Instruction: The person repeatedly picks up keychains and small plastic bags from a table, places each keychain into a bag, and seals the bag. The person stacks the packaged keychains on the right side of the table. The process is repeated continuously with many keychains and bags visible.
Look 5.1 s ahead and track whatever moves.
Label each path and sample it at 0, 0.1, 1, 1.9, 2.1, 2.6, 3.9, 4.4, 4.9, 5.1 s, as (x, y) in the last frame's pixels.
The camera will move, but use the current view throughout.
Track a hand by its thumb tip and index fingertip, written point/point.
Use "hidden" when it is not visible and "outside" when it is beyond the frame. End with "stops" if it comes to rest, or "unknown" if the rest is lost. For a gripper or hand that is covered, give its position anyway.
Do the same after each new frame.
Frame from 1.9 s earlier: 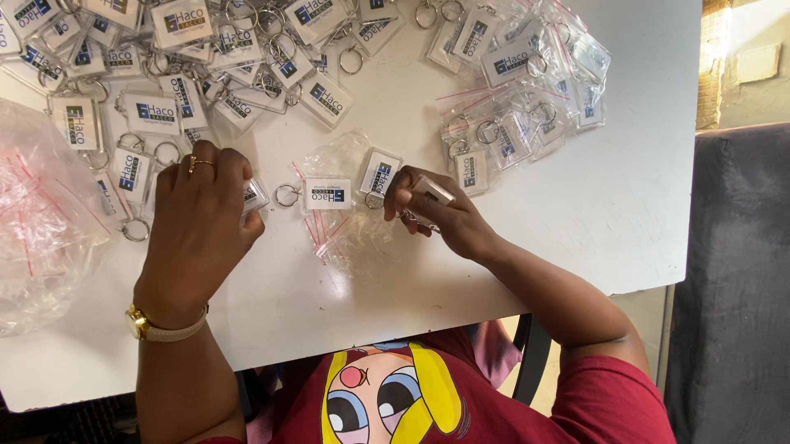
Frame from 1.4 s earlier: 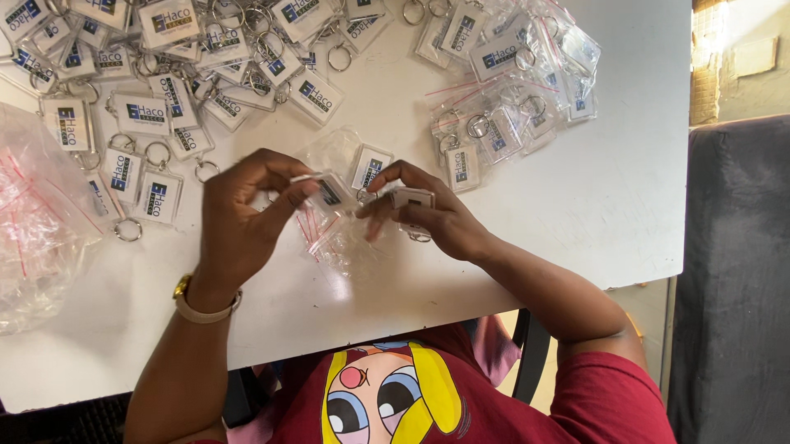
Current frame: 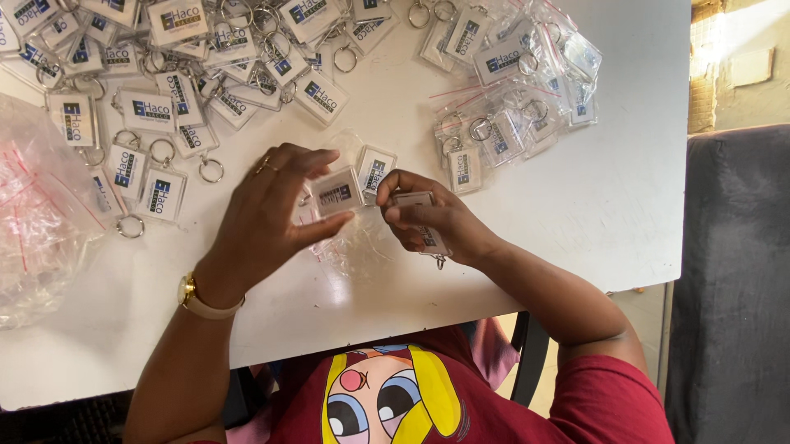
bunch of clear keychains: (420, 222) (425, 215) (405, 226) (421, 206) (424, 205) (425, 199) (412, 196) (401, 213) (403, 220) (409, 221)
clear Haco keychain: (336, 194) (346, 207) (390, 216) (419, 203) hidden hidden hidden hidden hidden hidden
clear Haco keychain: (375, 170) (375, 170) (375, 170) (369, 187) (365, 181) (387, 164) (371, 180) (361, 191) (366, 191) (373, 192)
small clear zip bag: hidden hidden hidden hidden hidden (336, 206) (343, 202) (339, 205) (350, 209) (355, 211)
left hand: (349, 215)/(338, 153) (358, 236)/(339, 162) (380, 229)/(373, 191) (380, 216)/(369, 156) (377, 217)/(356, 151) (370, 204)/(328, 140) (361, 210)/(329, 182) (324, 207)/(316, 210) (341, 197)/(331, 187) (371, 214)/(353, 206)
right hand: (390, 217)/(379, 202) (398, 198)/(386, 181) (389, 217)/(396, 210) (404, 190)/(390, 169) (398, 193)/(392, 178) (398, 177)/(399, 176) (379, 194)/(375, 188) (367, 214)/(364, 207) (367, 222)/(372, 216) (369, 220)/(378, 220)

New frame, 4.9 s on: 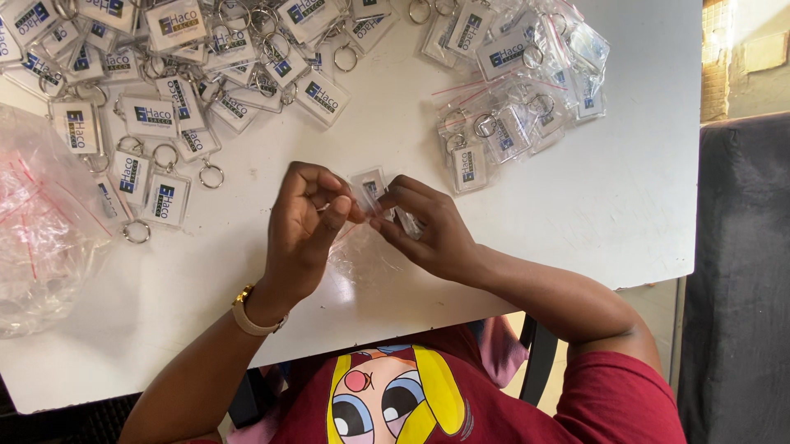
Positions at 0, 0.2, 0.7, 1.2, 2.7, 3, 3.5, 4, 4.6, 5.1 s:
bunch of clear keychains: (407, 220) (414, 220) (413, 227) (415, 222) (413, 211) (412, 216) (424, 211) (431, 198) (431, 206) (423, 203)
clear Haco keychain: (370, 191) (377, 192) (377, 200) (374, 193) (369, 191) (360, 206) (367, 223) (376, 204) (379, 200) (369, 207)
small clear zip bag: (354, 210) (359, 212) (367, 216) (356, 199) (349, 199) (340, 195) (341, 189) (344, 184) (360, 204) (365, 201)
left hand: (345, 198)/(334, 188) (375, 215)/(357, 206) (385, 223)/(371, 226) (368, 212)/(366, 223) (342, 197)/(340, 200) (328, 186)/(329, 199) (335, 186)/(343, 197) (341, 206)/(344, 210) (363, 213)/(360, 224) (357, 202)/(348, 220)
right hand: (372, 222)/(376, 216) (374, 220)/(383, 220) (378, 222)/(390, 226) (374, 218)/(377, 217) (370, 218)/(375, 208) (377, 218)/(383, 170) (382, 229)/(387, 208) (389, 208)/(395, 187) (389, 208)/(400, 188) (382, 212)/(391, 191)

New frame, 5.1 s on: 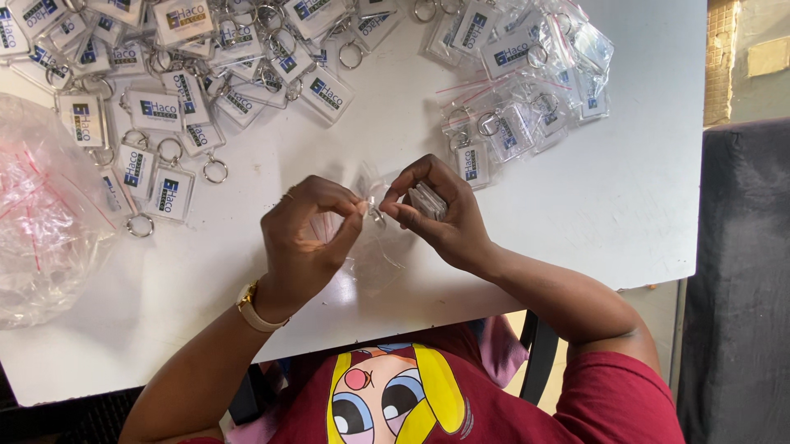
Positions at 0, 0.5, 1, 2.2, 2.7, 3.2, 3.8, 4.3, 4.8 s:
bunch of clear keychains: (427, 201) (430, 204) (454, 206) (429, 222) (433, 224) (432, 223) (429, 225) (438, 211) (441, 212)
left hand: (363, 198)/(353, 216) (365, 227)/(356, 220) (364, 209)/(361, 205) (375, 220)/(378, 224) (347, 202)/(350, 205) (370, 216)/(365, 221) (376, 224)/(376, 232) (354, 202)/(355, 213) (350, 194)/(351, 208)
right hand: (387, 210)/(395, 188) (384, 208)/(380, 172) (413, 199)/(412, 199) (383, 219)/(386, 217) (387, 217)/(389, 215) (385, 224)/(388, 218) (385, 223)/(393, 223) (390, 211)/(397, 207) (390, 211)/(399, 207)

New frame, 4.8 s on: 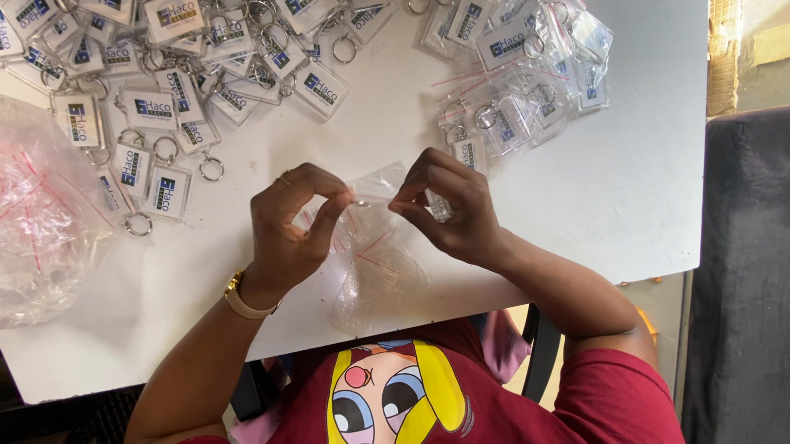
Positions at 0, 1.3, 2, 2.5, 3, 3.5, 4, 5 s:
bunch of clear keychains: (438, 206) (435, 184) (404, 246) (432, 199) (432, 198) (418, 213) (414, 210) (409, 217)
clear Haco keychain: (369, 199) (536, 65) stops
small clear zip bag: (370, 194) (539, 63) stops
small clear zip bag: (390, 268) (390, 268) (386, 253) (373, 195) (365, 190) (372, 205) (373, 203) (346, 197)
left hand: (346, 189)/(348, 204) (373, 239)/(347, 167) (375, 201)/(351, 159) (366, 207)/(359, 202) (370, 203)/(337, 178) (381, 213)/(376, 212) (372, 210)/(373, 208) (329, 179)/(332, 186)
right hand: (386, 206)/(396, 202) (399, 199)/(406, 177) (395, 245)/(393, 242) (382, 220)/(394, 207) (387, 205)/(391, 201) (375, 220)/(384, 215) (380, 213)/(389, 211) (394, 233)/(388, 196)

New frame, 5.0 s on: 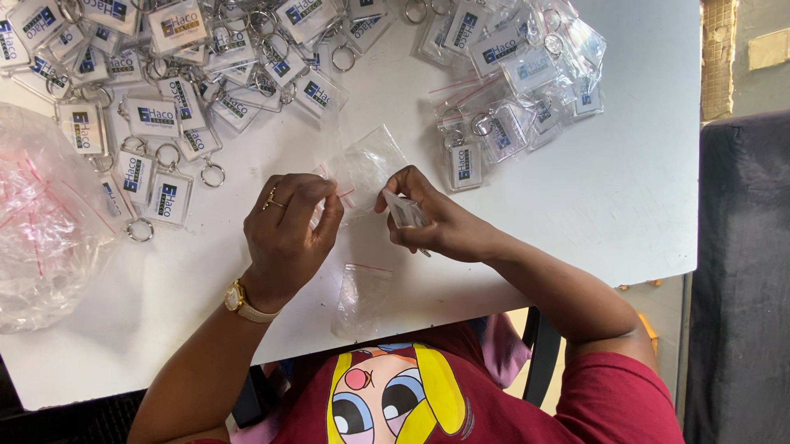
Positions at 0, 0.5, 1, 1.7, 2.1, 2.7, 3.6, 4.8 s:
bunch of clear keychains: (407, 220) (411, 231) (424, 216) (415, 209) (411, 211) (422, 208) (425, 224) (426, 220)
clear Haco keychain: (401, 211) (373, 246) (386, 224) (378, 204) (364, 209) (367, 211) (373, 209) (377, 212)
small clear zip bag: (344, 200) (352, 196) (370, 205) (369, 199) (365, 206) (370, 209) (377, 209) (380, 212)
left hand: (328, 183)/(331, 189) (345, 186)/(346, 197) (363, 203)/(363, 205) (361, 202)/(367, 198) (354, 198)/(360, 193) (361, 204)/(361, 205) (361, 206)/(366, 207) (369, 215)/(372, 214)
right hand: (393, 235)/(386, 200) (381, 257)/(385, 254) (388, 216)/(398, 227) (384, 209)/(389, 214) (387, 232)/(377, 204) (388, 224)/(389, 202) (387, 221)/(380, 208) (386, 224)/(395, 215)

